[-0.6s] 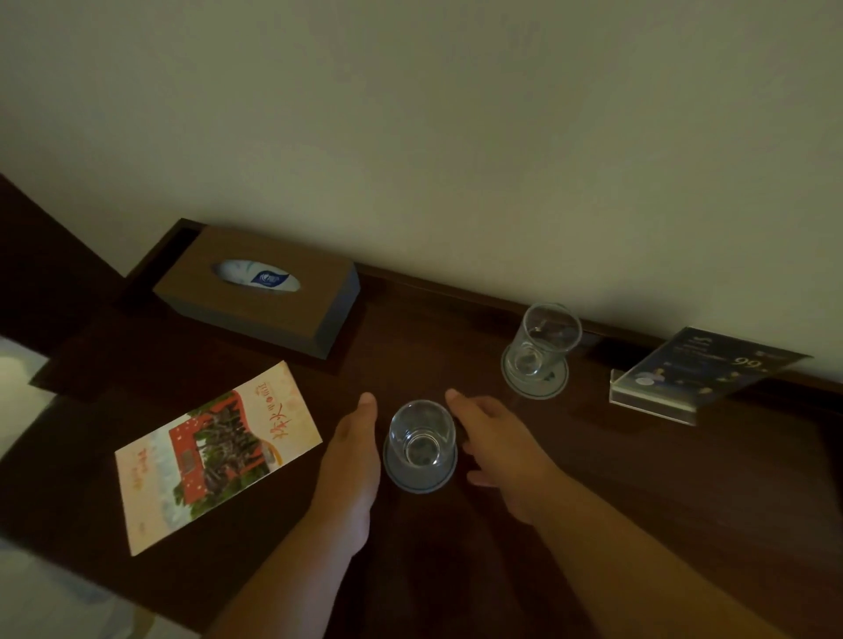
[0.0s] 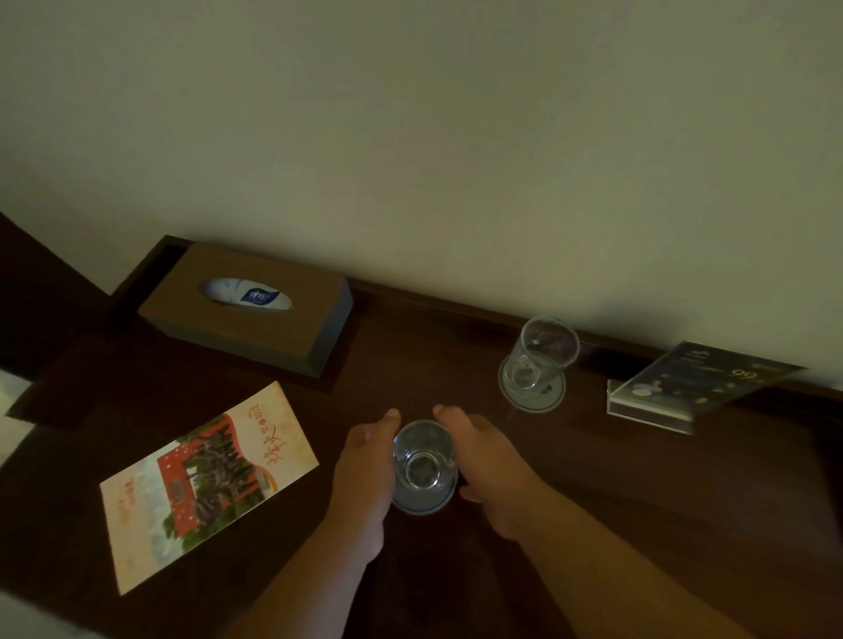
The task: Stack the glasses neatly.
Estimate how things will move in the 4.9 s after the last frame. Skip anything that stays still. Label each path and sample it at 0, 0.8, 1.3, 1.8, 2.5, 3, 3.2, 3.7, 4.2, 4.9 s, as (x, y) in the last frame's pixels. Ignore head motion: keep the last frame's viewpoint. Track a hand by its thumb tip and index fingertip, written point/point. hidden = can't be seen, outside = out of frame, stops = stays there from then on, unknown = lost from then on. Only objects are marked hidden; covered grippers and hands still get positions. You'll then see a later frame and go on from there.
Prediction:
clear glass with round coaster: (424, 464) (428, 394) (429, 332) (428, 338) stops
cream brochure with red picture: (208, 481) (208, 481) (208, 481) (208, 481) (208, 481) (208, 481) (225, 467) (243, 472) (236, 462) (160, 424)
left hand: (392, 411)/(390, 418) (413, 344)/(417, 347) (422, 284)/(431, 295) (410, 291)/(424, 309) (332, 399)/(334, 399) (296, 471)/(288, 450) (268, 517)/(249, 470) (256, 497)/(249, 461) (228, 500)/(202, 427) (171, 467)/(162, 410)
right hand: (436, 402)/(432, 428) (449, 347)/(437, 367) (454, 291)/(442, 312) (455, 308)/(435, 325) (431, 362)/(416, 382) (318, 418)/(316, 423) (311, 461)/(305, 466) (209, 407)/(199, 413) (147, 404)/(136, 413) (135, 406)/(129, 414)

